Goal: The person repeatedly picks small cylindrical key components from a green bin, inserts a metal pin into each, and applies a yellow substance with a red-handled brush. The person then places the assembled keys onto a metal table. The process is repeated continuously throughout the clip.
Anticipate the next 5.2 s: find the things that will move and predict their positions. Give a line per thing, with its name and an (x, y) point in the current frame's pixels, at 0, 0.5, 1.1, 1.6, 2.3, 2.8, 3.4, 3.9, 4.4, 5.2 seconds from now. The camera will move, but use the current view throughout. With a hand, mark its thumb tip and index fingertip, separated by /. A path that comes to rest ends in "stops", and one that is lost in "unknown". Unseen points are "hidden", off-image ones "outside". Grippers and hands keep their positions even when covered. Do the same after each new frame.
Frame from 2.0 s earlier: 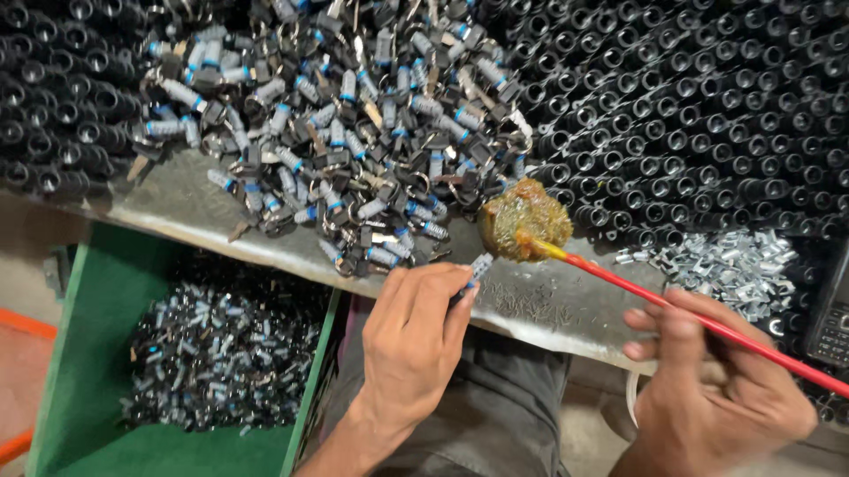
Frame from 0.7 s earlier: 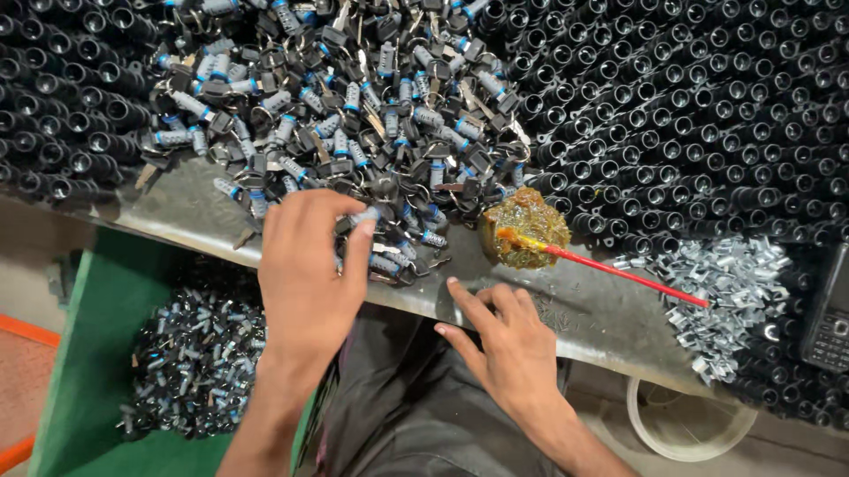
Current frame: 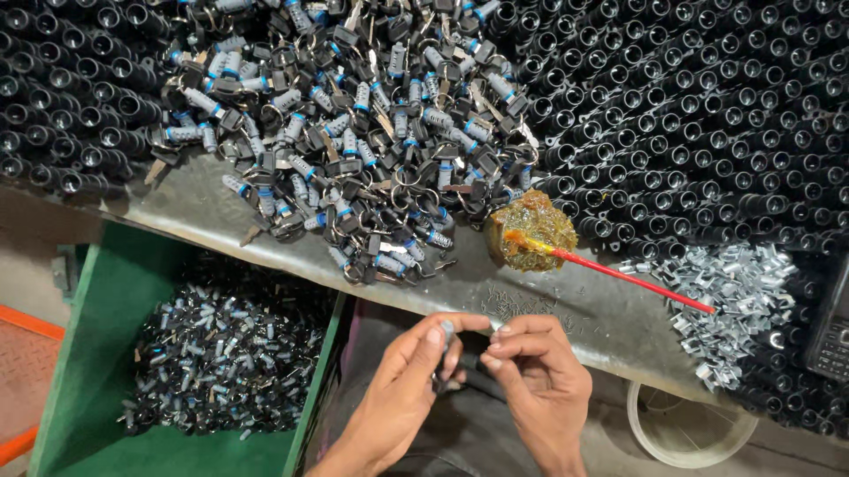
red-handled brush: (616, 274) (616, 274) (616, 274) (613, 271) (687, 316) (619, 262) stops
grey lock cylinder with key: (446, 333) (464, 342) (485, 358) (478, 320) (488, 281) (427, 367) hidden hidden hidden hidden
grey lock cylinder with key: hidden hidden hidden hidden hidden hidden hidden (465, 322) (480, 341) (489, 354)
left hand: (444, 331)/(481, 331) (453, 346)/(472, 342) (470, 360)/(493, 357) (461, 339)/(475, 321) (461, 292)/(479, 284) (406, 364)/(412, 351) (449, 248)/(452, 238) (448, 301)/(470, 311) (469, 348)/(483, 333) (474, 356)/(496, 348)
right hand: (489, 359)/(498, 349) (472, 361)/(482, 349) (490, 371)/(510, 340) (626, 287)/(618, 262) (673, 306)/(665, 297) (578, 297)/(569, 291) (473, 329)/(484, 289) (521, 331)/(521, 330) (500, 354)/(508, 345) (498, 365)/(515, 344)

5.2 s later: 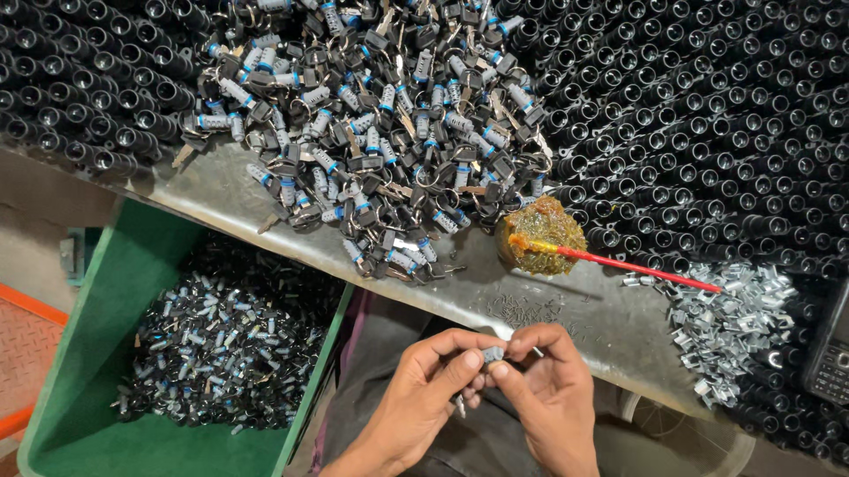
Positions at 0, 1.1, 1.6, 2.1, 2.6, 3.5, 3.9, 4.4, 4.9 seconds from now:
red-handled brush: (621, 265) (679, 325) (631, 261) (631, 261) (631, 261) (631, 261) (631, 261) (682, 300) (675, 320)
grey lock cylinder with key: (491, 355) (487, 285) hidden hidden hidden hidden hidden hidden hidden
grey lock cylinder with key: hidden hidden hidden hidden (334, 248) (465, 343) (467, 345) (483, 289) (485, 282)
left hand: (476, 356)/(498, 350) (462, 290)/(479, 289) (289, 340)/(287, 329) (394, 267)/(399, 252) (349, 256)/(348, 247) (454, 352)/(468, 343) (448, 353)/(468, 340) (462, 303)/(470, 292) (458, 289)/(473, 284)
right hand: (499, 368)/(516, 348) (684, 312)/(673, 305) (496, 316)/(500, 290) (447, 331)/(460, 290) (451, 331)/(452, 318) (474, 364)/(483, 356) (569, 348)/(572, 302) (693, 300)/(683, 290) (670, 305)/(664, 295)

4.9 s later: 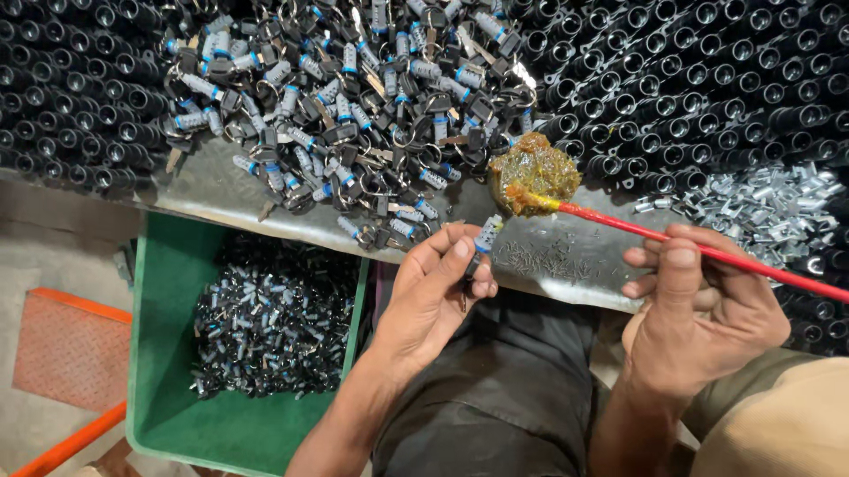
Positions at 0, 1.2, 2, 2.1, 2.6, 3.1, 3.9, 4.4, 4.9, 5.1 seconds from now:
red-handled brush: (690, 245) (627, 204) (627, 204) (627, 204) (627, 204) (627, 204) (697, 236) (667, 219) (616, 216) (616, 216)
grey lock cylinder with key: hidden (409, 166) (472, 263) (477, 258) (468, 266) (488, 290) (487, 225) (455, 265) hidden hidden
grey lock cylinder with key: (427, 209) (427, 209) (427, 209) (427, 209) (427, 209) (427, 209) (427, 209) (427, 209) (437, 198) (440, 195)
left hand: (461, 246)/(477, 239) (406, 169)/(409, 149) (481, 265)/(464, 268) (484, 258)/(467, 263) (469, 275)/(478, 250) (477, 298)/(496, 284) (466, 240)/(478, 229) (436, 267)/(467, 240) (421, 224)/(424, 210) (434, 214)/(430, 194)
right hand: (683, 230)/(677, 220) (472, 287)/(474, 272) (492, 286)/(498, 273) (496, 278)/(501, 265) (498, 287)/(508, 279) (501, 305)/(511, 294) (685, 227)/(684, 220) (601, 238)/(591, 232) (465, 285)/(470, 249) (466, 287)/(466, 270)

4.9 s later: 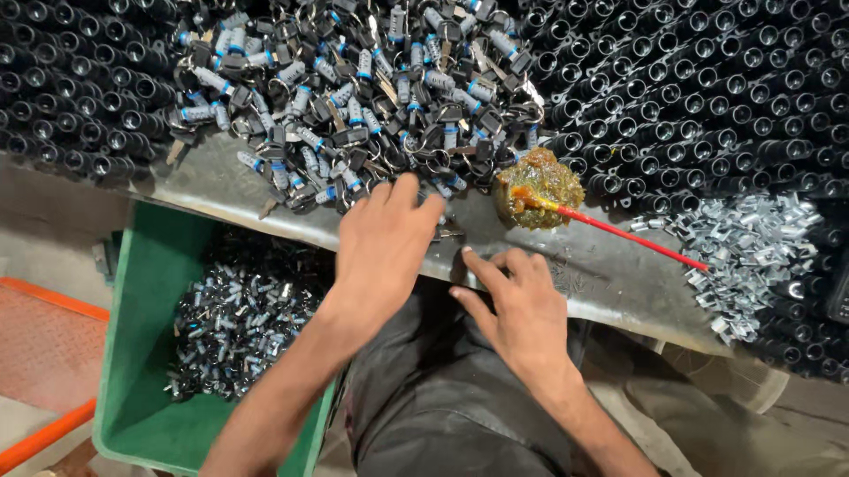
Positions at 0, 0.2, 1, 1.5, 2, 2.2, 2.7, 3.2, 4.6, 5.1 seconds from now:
red-handled brush: (613, 232) (613, 232) (613, 232) (691, 248) (689, 270) (648, 240) (609, 240) stops
grey lock cylinder with key: (441, 206) (445, 202) (485, 306) (486, 247) (497, 245) (457, 299) hidden hidden hidden hidden
grey lock cylinder with key: (403, 234) (403, 234) (403, 234) (403, 234) (403, 234) (403, 234) (427, 250) (449, 266) (494, 298) (503, 306)
left hand: (421, 230)/(425, 217) (437, 221)/(435, 201) (473, 315)/(490, 302) (466, 267)/(474, 254) (470, 252)/(487, 249) (445, 303)/(463, 290) (417, 212)/(417, 204) (436, 265)/(461, 259) (483, 302)/(500, 293) (490, 307)/(510, 301)
right hand: (461, 293)/(467, 258) (462, 295)/(463, 278) (494, 321)/(507, 308) (672, 239)/(666, 226) (674, 252)/(670, 243) (595, 254)/(584, 246) (483, 291)/(491, 259) (478, 295)/(479, 281) (507, 312)/(517, 302) (512, 318)/(536, 295)

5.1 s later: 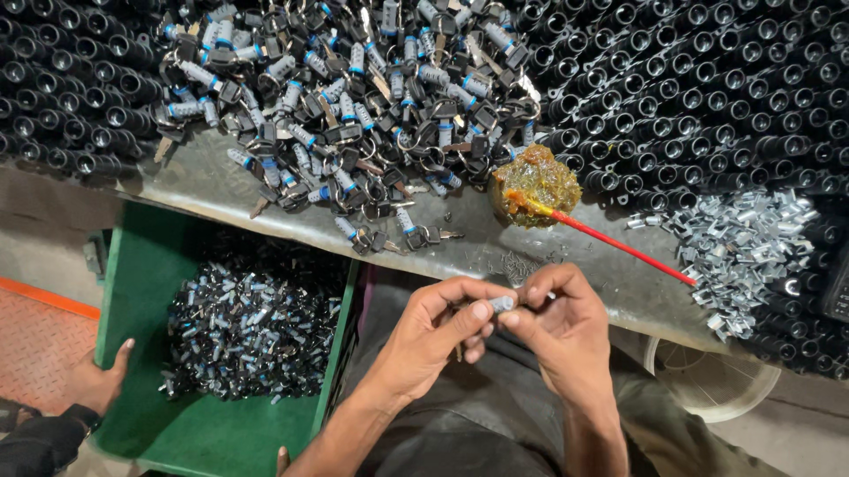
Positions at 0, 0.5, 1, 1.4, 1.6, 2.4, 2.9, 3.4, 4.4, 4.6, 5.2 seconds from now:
red-handled brush: (605, 238) (624, 240) (675, 277) (663, 233) (633, 233) (633, 233) (633, 233) (633, 233) (633, 233) (633, 233) (711, 260)
grey lock cylinder with key: (500, 305) (485, 267) (499, 239) (475, 258) (387, 318) hidden hidden hidden hidden hidden hidden
grey lock cylinder with key: (405, 220) (405, 220) (405, 220) (405, 220) (405, 220) (444, 196) (441, 244) (420, 251) (469, 296) (479, 318) (494, 235)
left hand: (487, 306)/(507, 300) (469, 284)/(482, 268) (475, 249)/(489, 242) (451, 265)/(472, 258) (372, 322)/(385, 295) (444, 208)/(433, 201) (433, 239)/(451, 243) (418, 252)/(438, 249) (459, 301)/(475, 291) (465, 309)/(485, 300) (471, 247)/(486, 240)
right hand: (509, 317)/(532, 294) (636, 244)/(631, 228) (680, 268)/(671, 265) (643, 234)/(631, 228) (522, 284)/(520, 262) (483, 275)/(489, 242) (483, 289)/(482, 258) (466, 281)/(480, 238) (483, 307)/(491, 296) (512, 313)/(531, 272) (694, 242)/(691, 230)

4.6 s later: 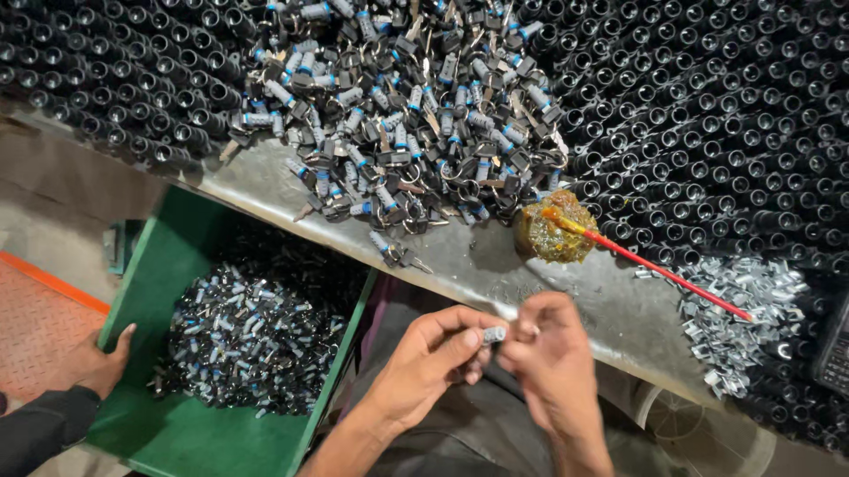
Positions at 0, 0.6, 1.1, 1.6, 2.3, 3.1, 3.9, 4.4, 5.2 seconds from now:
red-handled brush: (650, 266) (711, 298) (665, 270) (645, 266) (645, 266) (645, 266) (689, 288) (665, 274) (642, 267)
grey lock cylinder with key: (492, 335) (513, 262) (493, 284) hidden hidden hidden hidden hidden hidden
grey lock cylinder with key: (379, 242) (379, 242) (379, 242) (379, 242) (380, 236) (485, 326) (508, 258) (493, 274) hidden
grey lock cylinder with key: (386, 197) (386, 197) (386, 197) (386, 197) (386, 197) (386, 197) (386, 197) (386, 197) (398, 185)
left hand: (477, 330)/(496, 324) (489, 273)/(502, 269) (463, 291)/(485, 281) (370, 257)/(348, 264) (379, 243)/(379, 235) (471, 333)/(485, 327) (485, 269)/(497, 265) (468, 273)/(495, 263) (402, 197)/(381, 185)
right hand: (518, 341)/(540, 305) (695, 291)/(692, 281) (614, 283)/(604, 284) (481, 318)/(490, 285) (505, 331)/(515, 333) (490, 345)/(501, 336) (675, 282)/(673, 273) (641, 281)/(631, 273) (486, 321)/(487, 302)

